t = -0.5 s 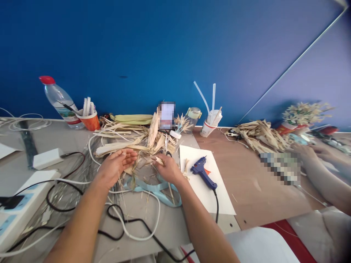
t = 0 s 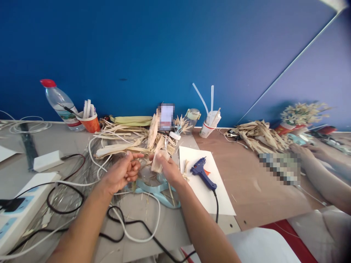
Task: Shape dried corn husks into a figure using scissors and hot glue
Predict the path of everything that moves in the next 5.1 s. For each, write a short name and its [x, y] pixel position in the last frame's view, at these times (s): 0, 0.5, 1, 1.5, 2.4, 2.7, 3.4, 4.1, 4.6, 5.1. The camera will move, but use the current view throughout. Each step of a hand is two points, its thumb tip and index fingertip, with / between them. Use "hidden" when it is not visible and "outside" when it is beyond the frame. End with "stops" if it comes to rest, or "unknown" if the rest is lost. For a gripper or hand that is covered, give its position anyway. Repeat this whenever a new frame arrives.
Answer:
wide pale corn husk piece: [160, 161] [156, 162] [155, 163] [155, 163] [148, 158] [155, 162] [153, 163] [154, 164] [153, 164] [170, 153]
left hand: [133, 153]/[143, 157] [154, 167]/[147, 169] [150, 166]/[146, 169] [151, 167]/[147, 169] [145, 161]/[141, 164] [151, 165]/[148, 168] [150, 167]/[149, 169] [151, 167]/[149, 169] [150, 168]/[149, 168] [144, 165]/[142, 167]
right hand: [157, 155]/[149, 159] [149, 163]/[148, 161] [151, 162]/[151, 160] [151, 164]/[151, 161] [151, 159]/[150, 160] [150, 164]/[150, 162] [149, 164]/[149, 163] [149, 164]/[148, 162] [148, 163]/[149, 163] [164, 151]/[166, 153]

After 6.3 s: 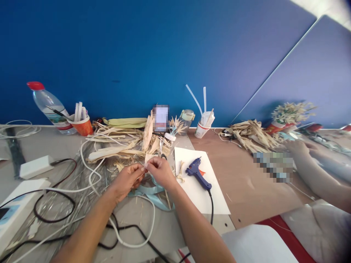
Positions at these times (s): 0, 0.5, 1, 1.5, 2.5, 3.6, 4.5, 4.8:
black-handled scissors: [161, 151] [161, 151] [161, 151] [161, 151] [160, 150] [125, 174] [146, 159] [142, 161]
thin corn husk strip: [145, 166] [150, 165] [150, 165] [140, 159] [139, 158] [134, 153] [143, 166] [139, 164]
left hand: [148, 167]/[143, 175] [149, 170]/[145, 174] [146, 169]/[143, 173] [140, 163]/[136, 166] [137, 162]/[136, 166] [136, 162]/[135, 166] [140, 166]/[138, 171] [134, 161]/[131, 164]
right hand: [147, 165]/[147, 169] [154, 159]/[155, 165] [156, 158]/[157, 163] [173, 149]/[170, 156] [169, 153]/[168, 148] [136, 179]/[133, 166] [152, 164]/[153, 154] [147, 167]/[149, 157]

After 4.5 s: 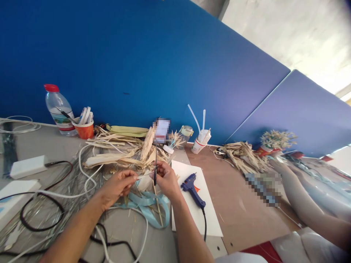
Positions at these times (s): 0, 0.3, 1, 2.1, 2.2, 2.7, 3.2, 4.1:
black-handled scissors: [155, 169] [152, 171] [147, 173] [144, 176] [144, 176] [148, 175] [147, 173] [156, 167]
thin corn husk strip: [143, 176] [139, 173] [137, 175] [135, 172] [135, 172] [137, 176] [135, 176] [131, 173]
left hand: [140, 176]/[137, 181] [134, 170]/[130, 172] [135, 169]/[130, 175] [135, 168]/[131, 172] [135, 169]/[132, 172] [135, 171]/[132, 173] [133, 170]/[129, 173] [128, 167]/[128, 168]
right hand: [151, 175]/[153, 165] [146, 178]/[149, 167] [145, 179]/[146, 168] [146, 182]/[144, 168] [147, 182]/[143, 168] [143, 178]/[148, 168] [143, 179]/[147, 169] [157, 171]/[157, 162]

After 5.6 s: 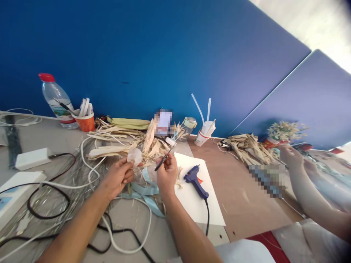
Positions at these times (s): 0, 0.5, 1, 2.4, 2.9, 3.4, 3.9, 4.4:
wide pale corn husk piece: [135, 156] [144, 169] [134, 162] [120, 156] [119, 157] [118, 156] [119, 155] [127, 160]
black-handled scissors: [163, 159] [156, 161] [150, 165] [137, 178] [137, 178] [139, 175] [139, 176] [142, 173]
left hand: [138, 162]/[136, 162] [141, 166]/[136, 169] [142, 162]/[138, 165] [130, 159]/[125, 162] [129, 158]/[125, 161] [130, 156]/[126, 161] [130, 157]/[126, 161] [137, 160]/[134, 164]
right hand: [160, 158]/[165, 152] [154, 163]/[154, 155] [147, 164]/[150, 156] [133, 183]/[135, 181] [134, 183]/[137, 183] [138, 181]/[139, 182] [139, 182]/[139, 182] [140, 179]/[139, 177]

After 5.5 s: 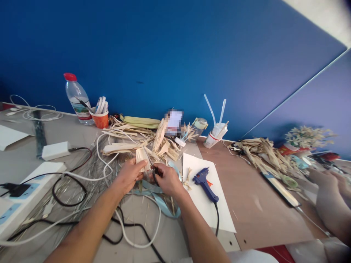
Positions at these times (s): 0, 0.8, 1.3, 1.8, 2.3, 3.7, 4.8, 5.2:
wide pale corn husk piece: [143, 159] [141, 195] stops
black-handled scissors: [152, 170] [156, 178] [154, 179] [174, 160] [168, 162] [156, 173] [155, 173] [162, 174]
tapered corn husk strip: [152, 155] hidden hidden [148, 154] [153, 163] [138, 154] stops
left hand: [150, 161]/[148, 162] [143, 164]/[141, 162] [143, 165]/[141, 168] [145, 159]/[142, 164] [149, 164]/[148, 165] [133, 149]/[131, 152] stops
right hand: [155, 175]/[151, 172] [161, 183]/[156, 181] [161, 184]/[158, 184] [168, 162]/[168, 156] [162, 163]/[165, 155] [155, 180]/[153, 172] [156, 179]/[153, 175] [158, 179]/[156, 174]

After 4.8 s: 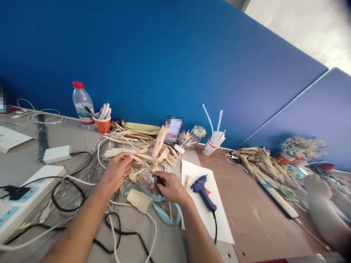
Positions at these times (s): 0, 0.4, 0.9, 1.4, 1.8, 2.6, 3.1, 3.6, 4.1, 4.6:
black-handled scissors: [155, 179] [161, 180] [163, 187] [163, 187] [163, 187] [162, 185] [165, 175] [159, 177] [157, 182] [157, 182]
tapered corn husk strip: [139, 160] [139, 161] [142, 165] [142, 166] [142, 166] [141, 162] [148, 167] [152, 171] [154, 171] [170, 162]
left hand: [135, 156]/[134, 158] [134, 155]/[132, 158] [138, 158]/[137, 161] [139, 158]/[138, 163] [139, 160]/[138, 163] [137, 156]/[135, 159] [143, 161]/[140, 164] [147, 165]/[144, 167] [152, 169]/[150, 174] [153, 169]/[158, 172]
right hand: [155, 185]/[152, 181] [157, 185]/[155, 180] [161, 196]/[158, 191] [160, 194]/[157, 191] [160, 195]/[156, 190] [161, 193]/[159, 188] [166, 179]/[167, 162] [160, 180]/[154, 172] [155, 175]/[149, 174] [166, 164]/[163, 164]

